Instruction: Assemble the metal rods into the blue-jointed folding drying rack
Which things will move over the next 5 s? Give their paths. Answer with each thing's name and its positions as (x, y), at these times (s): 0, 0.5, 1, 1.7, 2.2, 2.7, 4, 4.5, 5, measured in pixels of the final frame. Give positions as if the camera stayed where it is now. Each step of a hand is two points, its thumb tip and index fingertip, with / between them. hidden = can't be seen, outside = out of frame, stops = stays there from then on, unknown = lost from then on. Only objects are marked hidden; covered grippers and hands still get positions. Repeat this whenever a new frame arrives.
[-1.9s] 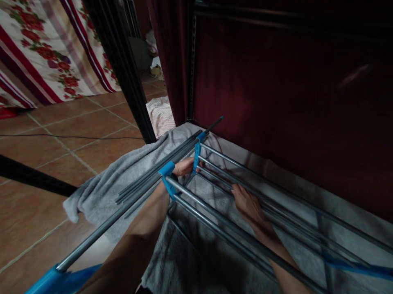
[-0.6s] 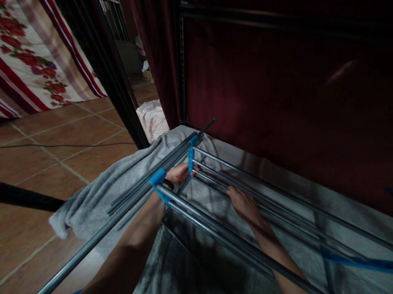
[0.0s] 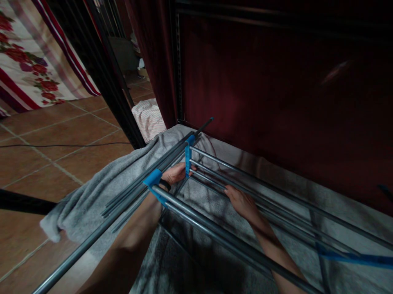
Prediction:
metal drying rack with blue joints: (236, 212) (235, 212) (239, 214) (245, 215) (243, 215) (247, 216) (253, 222) (253, 222) (248, 215)
right hand: (227, 192)/(222, 194) (227, 192)/(222, 192) (226, 190)/(222, 191) (229, 191)/(228, 190) (230, 191)/(229, 194) (232, 198)/(232, 188) (327, 222)/(317, 221) (329, 224)/(312, 216) (329, 222)/(317, 217)

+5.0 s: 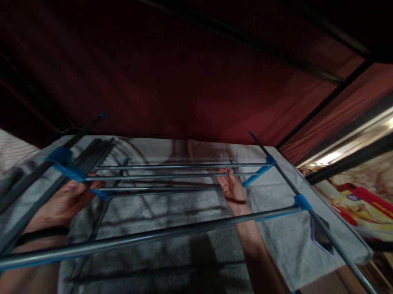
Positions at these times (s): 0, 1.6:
right hand: (231, 171)/(227, 171) (221, 285)/(209, 286)

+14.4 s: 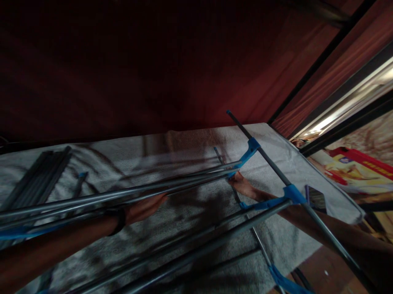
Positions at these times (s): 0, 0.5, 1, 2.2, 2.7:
metal drying rack with blue joints: hidden hidden (166, 214) (172, 216) (174, 215)

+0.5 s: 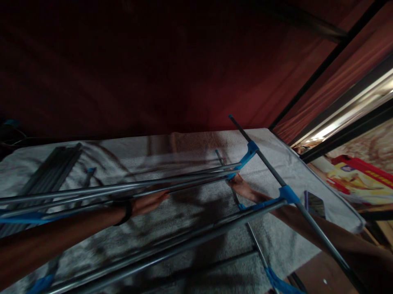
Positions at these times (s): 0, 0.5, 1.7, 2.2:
metal drying rack with blue joints: hidden (168, 210) (174, 212) (176, 211)

